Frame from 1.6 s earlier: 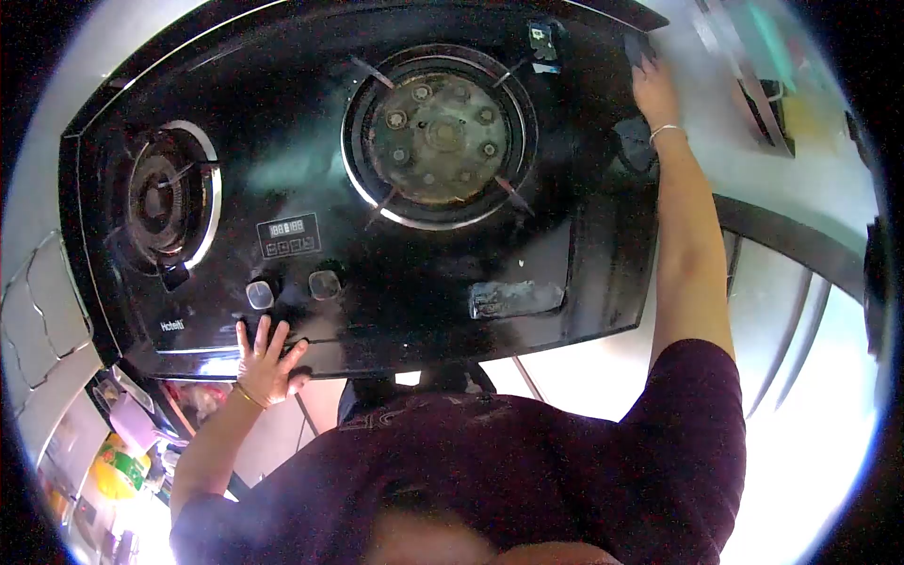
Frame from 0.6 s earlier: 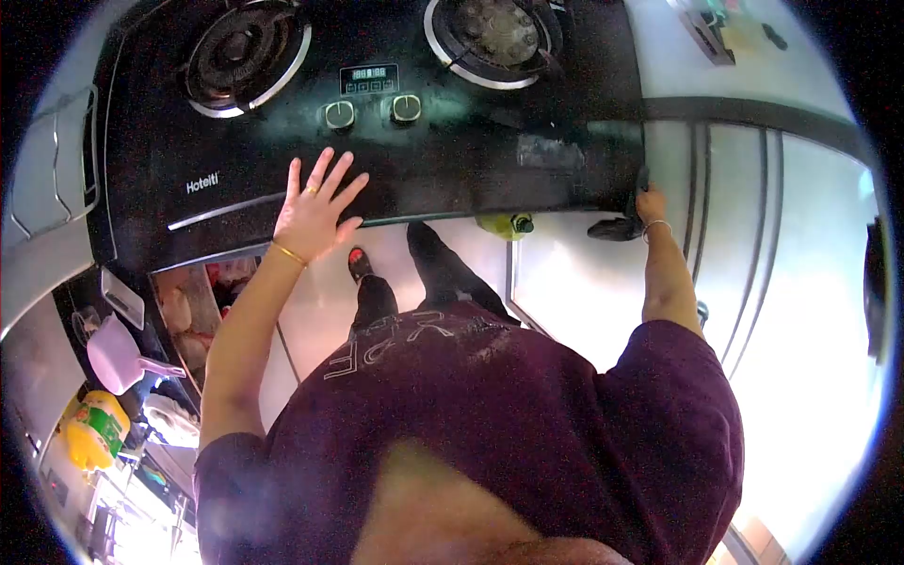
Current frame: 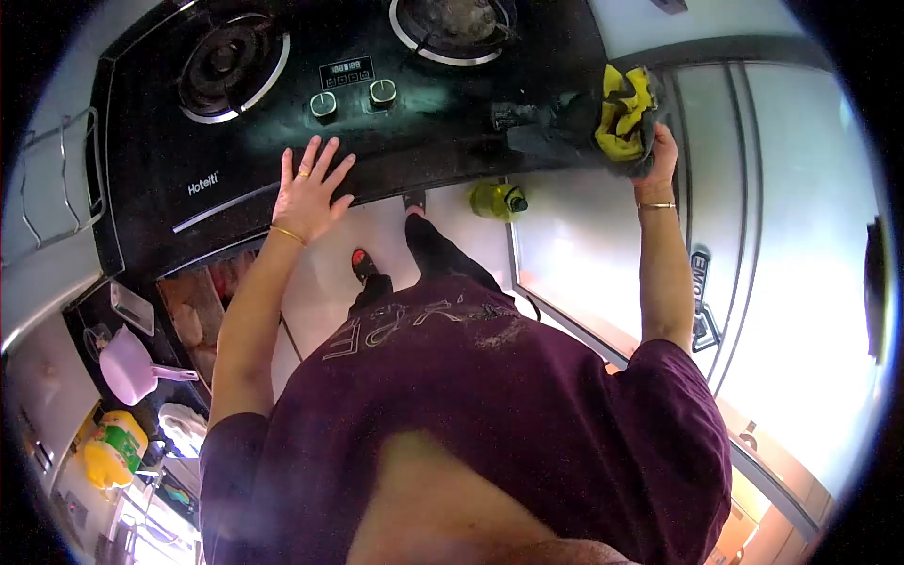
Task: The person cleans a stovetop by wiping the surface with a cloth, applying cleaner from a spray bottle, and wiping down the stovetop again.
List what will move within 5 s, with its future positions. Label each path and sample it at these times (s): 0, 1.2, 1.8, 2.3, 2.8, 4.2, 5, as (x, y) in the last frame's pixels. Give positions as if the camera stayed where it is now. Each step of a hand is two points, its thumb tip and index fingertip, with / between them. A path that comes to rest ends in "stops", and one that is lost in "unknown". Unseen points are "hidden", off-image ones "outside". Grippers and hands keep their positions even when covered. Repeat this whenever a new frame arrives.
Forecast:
gray and yellow cloth: (610, 120) (566, 7) (573, 25) (606, 112) (607, 157) (215, 250) (197, 270)
left hand: (347, 195)/(350, 155) (344, 205)/(346, 168) (345, 202)/(347, 164) (348, 197)/(352, 155) (350, 195)/(341, 150) (281, 287)/(246, 283) (314, 331)/(302, 323)
right hand: (650, 121)/(636, 111) (582, 3)/(592, 0) (591, 41)/(601, 41) (617, 128)/(624, 131) (617, 177)/(620, 171) (221, 251)/(195, 257) (194, 277)/(188, 282)

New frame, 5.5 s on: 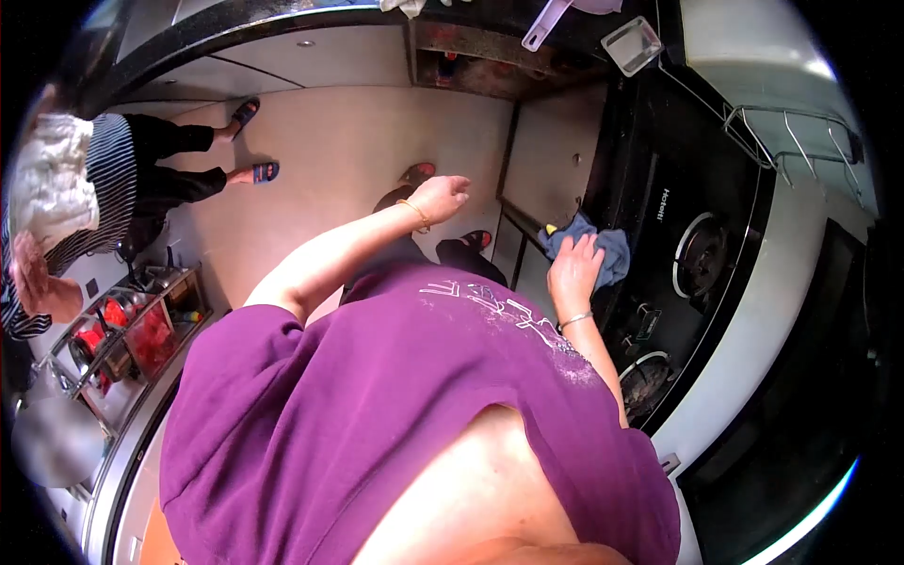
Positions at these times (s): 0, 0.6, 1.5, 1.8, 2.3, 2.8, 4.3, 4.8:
gray and yellow cloth: (586, 251) (490, 203) (548, 250) (601, 277) (610, 294) (597, 289) (613, 243) (614, 262)
dark-framed cabinet door: (554, 158) (544, 134) (512, 106) (505, 108) (542, 121) (530, 118) (553, 145) (553, 145)
left hand: (465, 196)/(466, 183) (485, 160)/(487, 172) (441, 147)/(447, 119) (439, 136)/(447, 109) (469, 163)/(502, 133) (473, 149)/(491, 114) (446, 78)/(445, 73) (447, 69)/(442, 55)
right hand: (567, 250)/(572, 242) (498, 212)/(507, 187) (556, 258)/(561, 240) (604, 289)/(623, 268) (626, 289)/(648, 279) (618, 277)/(638, 274) (630, 217)/(646, 209) (620, 237)/(649, 224)

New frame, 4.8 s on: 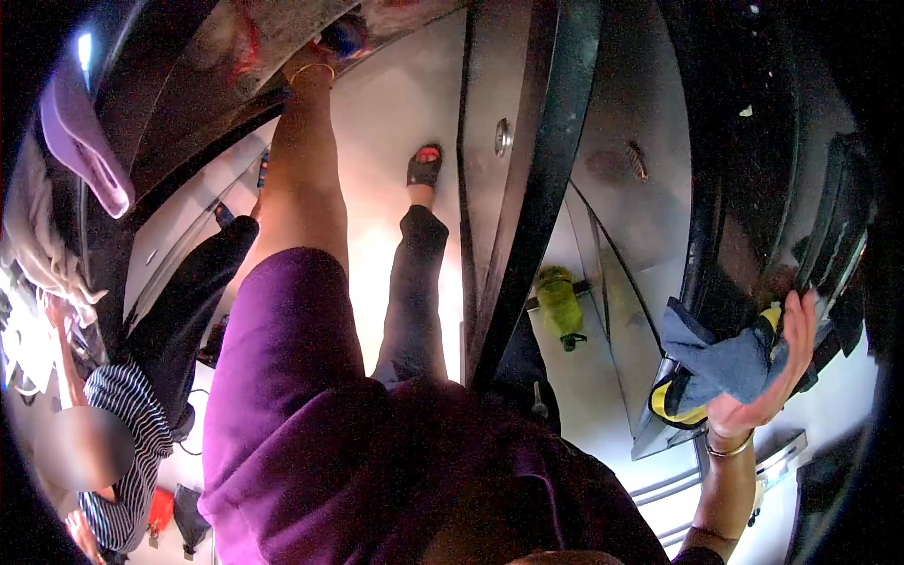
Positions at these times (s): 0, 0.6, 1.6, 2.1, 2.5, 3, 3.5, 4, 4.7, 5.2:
gray and yellow cloth: (718, 363) (721, 362) (714, 468) outside outside (733, 431) (777, 38) (768, 15) hidden hidden
blue spray bottle with red trigger: (343, 35) (356, 50) (308, 338) outside outside (640, 498) (645, 477) (674, 479) (665, 470) (707, 461)
left hand: (333, 50)/(314, 39) (336, 47)/(322, 43) (283, 355)/(270, 329) outside outside (701, 425)/(756, 420) unknown
right hand: (720, 383)/(792, 306) (731, 390)/(794, 305) (714, 384)/(822, 343) unknown

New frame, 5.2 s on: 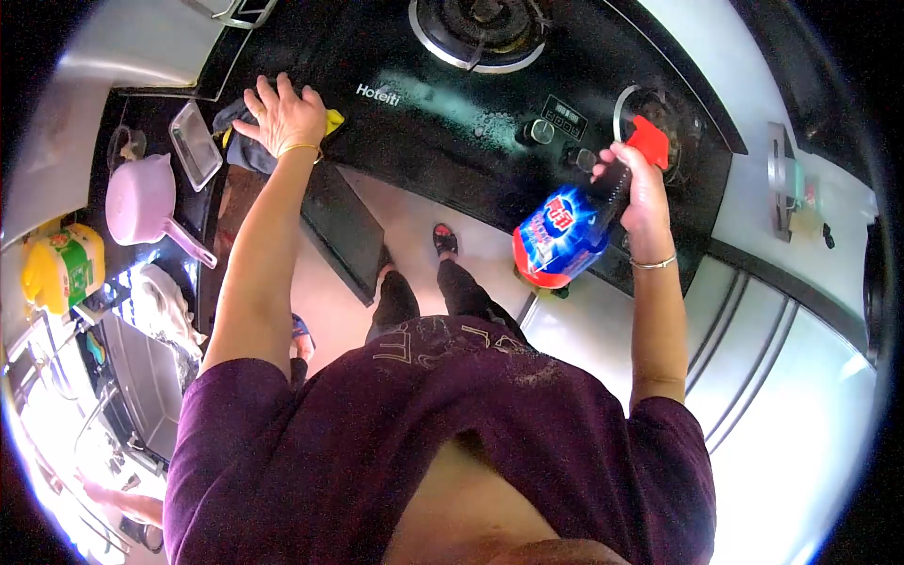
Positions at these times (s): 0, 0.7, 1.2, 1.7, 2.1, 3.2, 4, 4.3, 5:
blue spray bottle with red trigger: (582, 219) (613, 251) (599, 304) (612, 315) (677, 278) (679, 133) (560, 5) (516, 19) (327, 335)
left hand: (303, 89)/(280, 73) (303, 89)/(281, 73) (302, 89)/(279, 72) (299, 88)/(276, 72) (296, 89)/(274, 74) (300, 91)/(277, 74) (303, 92)/(278, 76) (304, 89)/(275, 73) (300, 351)/(260, 298)
right hand: (617, 142)/(614, 144) (644, 184)/(635, 180) (615, 257)/(615, 247) (637, 265)/(635, 261) (703, 225)/(700, 229) (672, 51)/(675, 59) outside outside (307, 318)/(284, 273)

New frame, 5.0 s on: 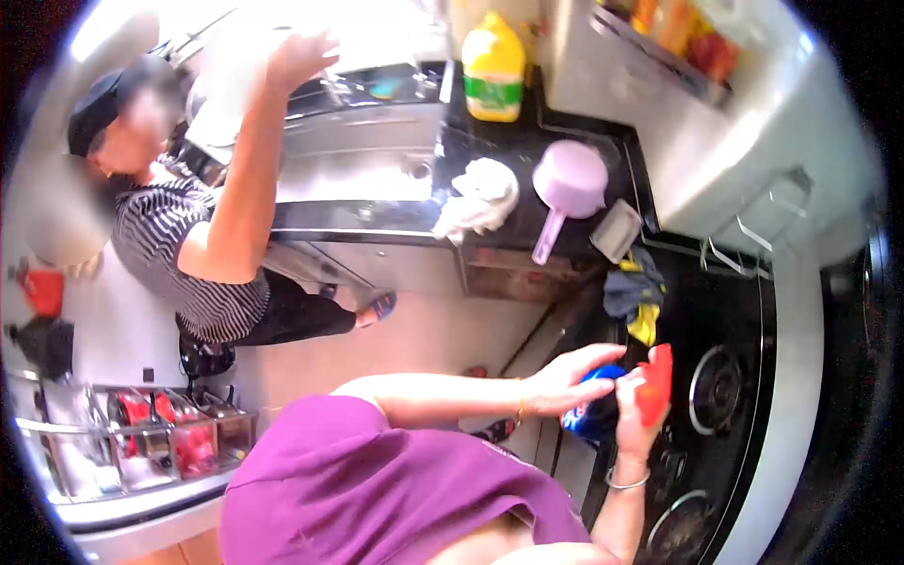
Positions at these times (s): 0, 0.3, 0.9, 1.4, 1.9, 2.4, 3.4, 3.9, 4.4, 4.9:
blue spray bottle with red trigger: (607, 395) (535, 363) (481, 357) (458, 335) (438, 344) (447, 340) (464, 329) (468, 328) (482, 327) (485, 315)
left hand: (607, 383)/(617, 344) (550, 350)/(539, 320) (497, 348)/(489, 333) (455, 342)/(450, 329) (432, 344)/(429, 333) (440, 341)/(435, 333) (459, 332)/(456, 327) (461, 327)/(458, 325) (474, 324)/(471, 318) (478, 309)/(477, 305)
right hand: (619, 381)/(639, 360) (516, 348)/(551, 302) (462, 348)/(508, 306) (510, 363)/(530, 314) (602, 383)/(605, 380) (597, 378)/(602, 377) (599, 374)/(602, 374) (601, 368)/(603, 371) (599, 367)/(599, 365) (599, 365)/(598, 358)

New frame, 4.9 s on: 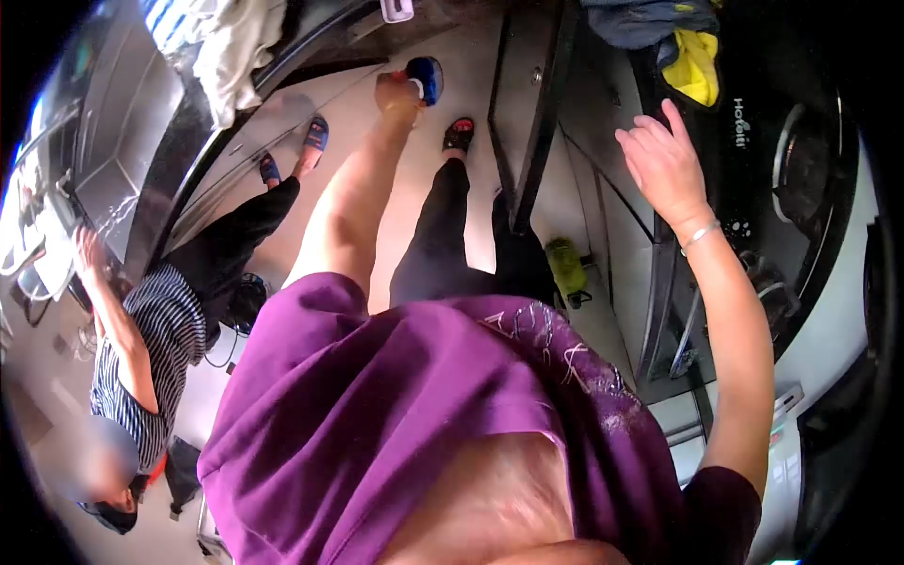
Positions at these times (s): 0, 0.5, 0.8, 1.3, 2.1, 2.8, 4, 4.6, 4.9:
blue spray bottle with red trigger: (421, 81) (404, 35) (413, 28) (409, 24) (409, 24) hidden hidden hidden hidden
dark-framed cabinet door: (530, 106) (530, 106) (530, 106) (530, 106) (460, 48) (376, 64) hidden hidden hidden
left hand: (406, 81)/(401, 76) (400, 59)/(396, 46) (401, 43)/(395, 31) (503, 117)/(503, 78) (405, 151)/(416, 138) (618, 1)/outside unknown
right hand: (630, 149)/(624, 136) (636, 158)/(625, 137) (634, 157)/(625, 140) (633, 150)/(627, 143) (631, 144)/(632, 150) (641, 154)/(639, 157) (639, 147)/(638, 153) stops

